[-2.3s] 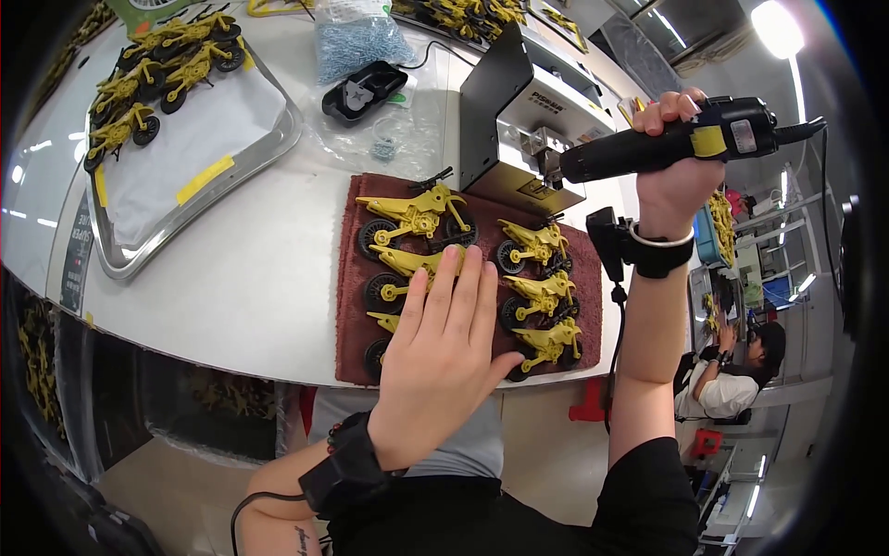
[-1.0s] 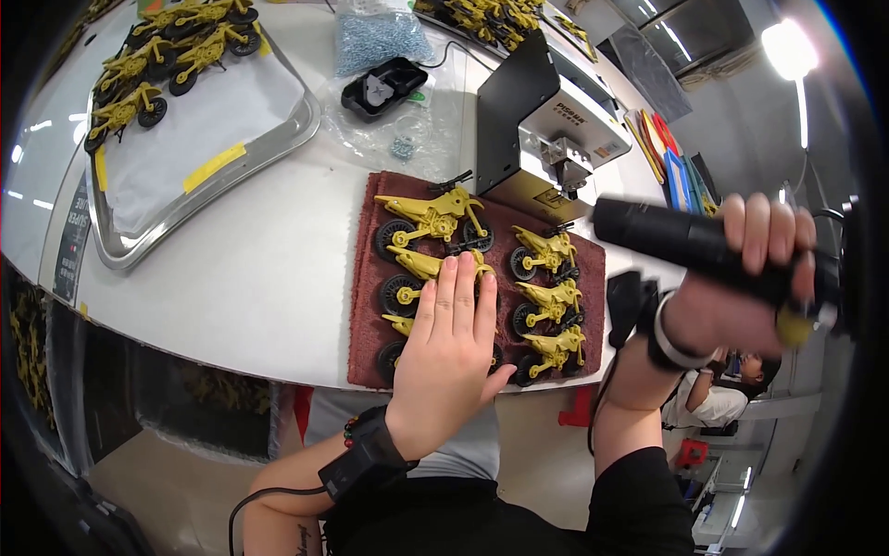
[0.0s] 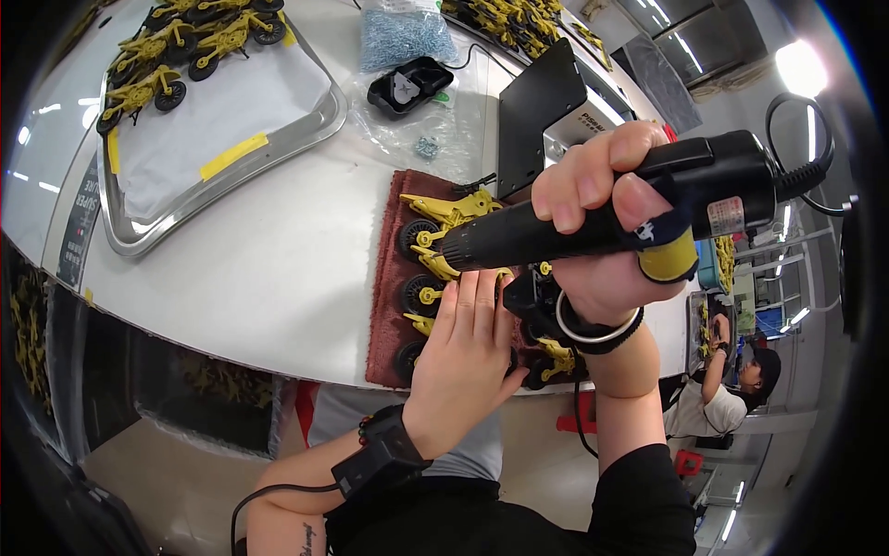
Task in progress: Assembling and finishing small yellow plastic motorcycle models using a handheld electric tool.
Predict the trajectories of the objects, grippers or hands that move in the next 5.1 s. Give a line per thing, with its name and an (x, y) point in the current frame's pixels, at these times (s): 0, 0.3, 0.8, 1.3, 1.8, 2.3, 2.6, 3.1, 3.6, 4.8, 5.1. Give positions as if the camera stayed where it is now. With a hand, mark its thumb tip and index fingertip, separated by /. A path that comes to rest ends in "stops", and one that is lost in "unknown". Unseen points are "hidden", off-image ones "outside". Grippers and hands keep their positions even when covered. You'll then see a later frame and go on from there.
black electric screwdriver: (611, 215) (617, 188) (705, 188) (701, 190) (647, 387) (624, 399) (704, 326) (694, 218) (645, 342) (695, 353) (670, 391)
left hand: (521, 366)/(496, 314) (519, 368)/(497, 312) (518, 392)/(503, 302) (447, 367)/(454, 330) (445, 365)/(456, 329) (450, 365)/(459, 331) (445, 368)/(459, 333) stops
right hand: (644, 197)/(627, 149) (608, 185)/(586, 144) (754, 182)/(739, 155) (742, 171)/(727, 158) (700, 444)/(721, 383) (626, 469)/(658, 412) (800, 377)/(804, 339) (759, 216)/(735, 192) (700, 374)/(701, 327) (750, 371)/(750, 343) (695, 447)/(713, 393)

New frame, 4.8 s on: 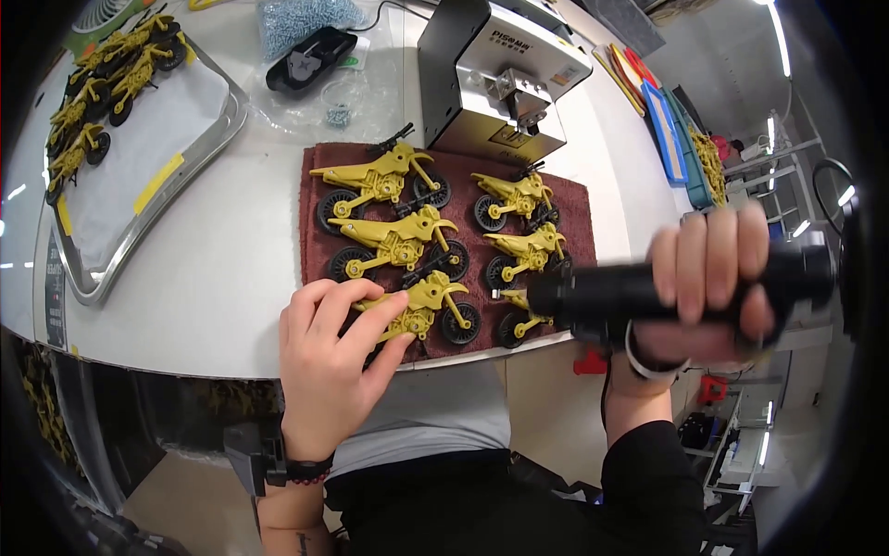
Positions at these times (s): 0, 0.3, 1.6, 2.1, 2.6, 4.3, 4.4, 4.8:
black electric screwdriver: (681, 291) (650, 347) (662, 394) (656, 400) (652, 398) hidden hidden (632, 362)
right hand: (759, 309)/(753, 270) (691, 421)/(711, 344) (664, 396)/(661, 364) (655, 406)/(653, 374) (650, 405)/(648, 373) unknown

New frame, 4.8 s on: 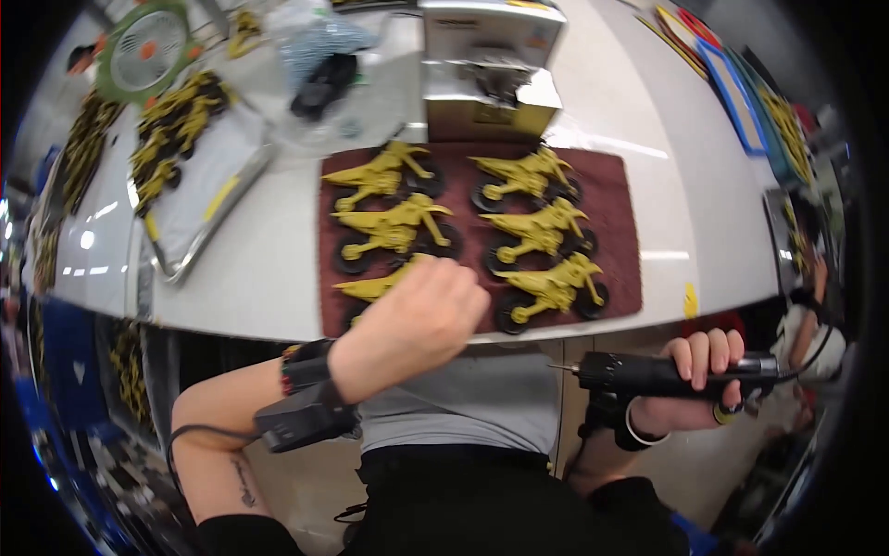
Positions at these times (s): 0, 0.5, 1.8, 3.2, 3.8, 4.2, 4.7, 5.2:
black electric screwdriver: (676, 374) (683, 389) outside (519, 323) (587, 314) (624, 0) (601, 65) (366, 338)
left hand: (450, 321)/(458, 304) (458, 310)/(470, 301) (414, 319)/(412, 296) (434, 339)/(460, 298) (439, 344)/(465, 301) (488, 354)/(475, 297) (461, 321)/(469, 290) (477, 319)/(483, 281)
right hand: (735, 393)/(736, 358) (738, 407)/(738, 376) unknown

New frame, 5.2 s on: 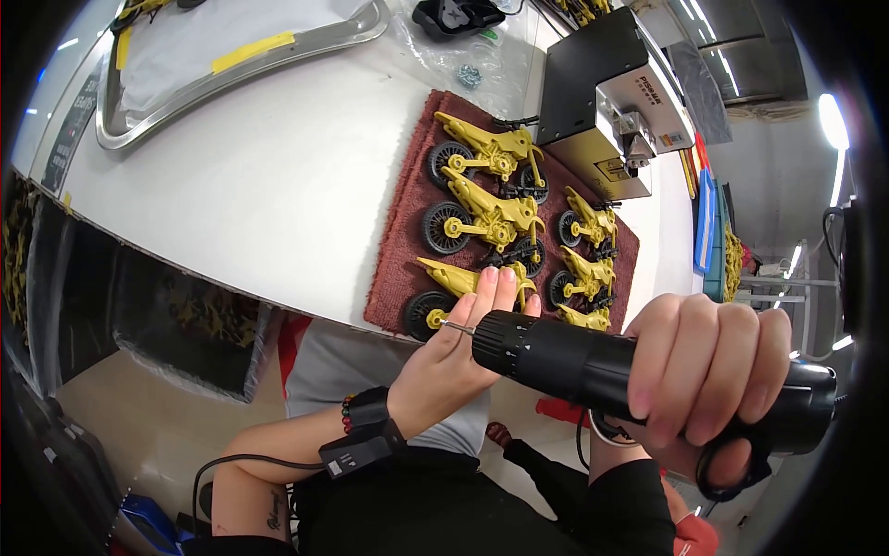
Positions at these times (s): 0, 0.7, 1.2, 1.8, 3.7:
black electric screwdriver: (646, 378) (678, 380) (744, 178) (709, 273) (703, 355)
left hand: (505, 330)/(528, 296) (506, 333)/(533, 300) (493, 327)/(524, 299) (495, 332)/(523, 302) (471, 357)/(513, 313)
right hand: (715, 477)/(753, 403) (759, 466)/(784, 405) (793, 172)/(779, 158) (793, 295)/(778, 240) (732, 365)/(740, 336)

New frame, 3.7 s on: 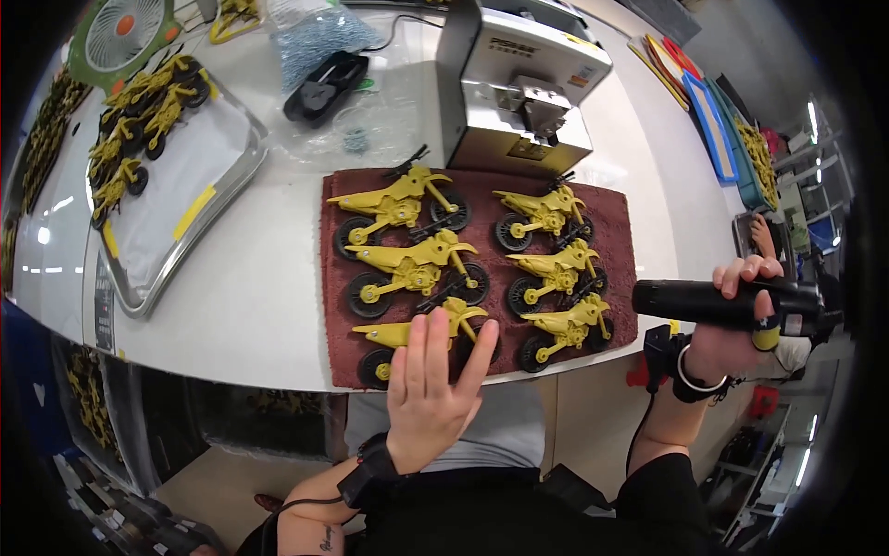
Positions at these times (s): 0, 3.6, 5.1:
black electric screwdriver: (722, 304) hidden (685, 279)

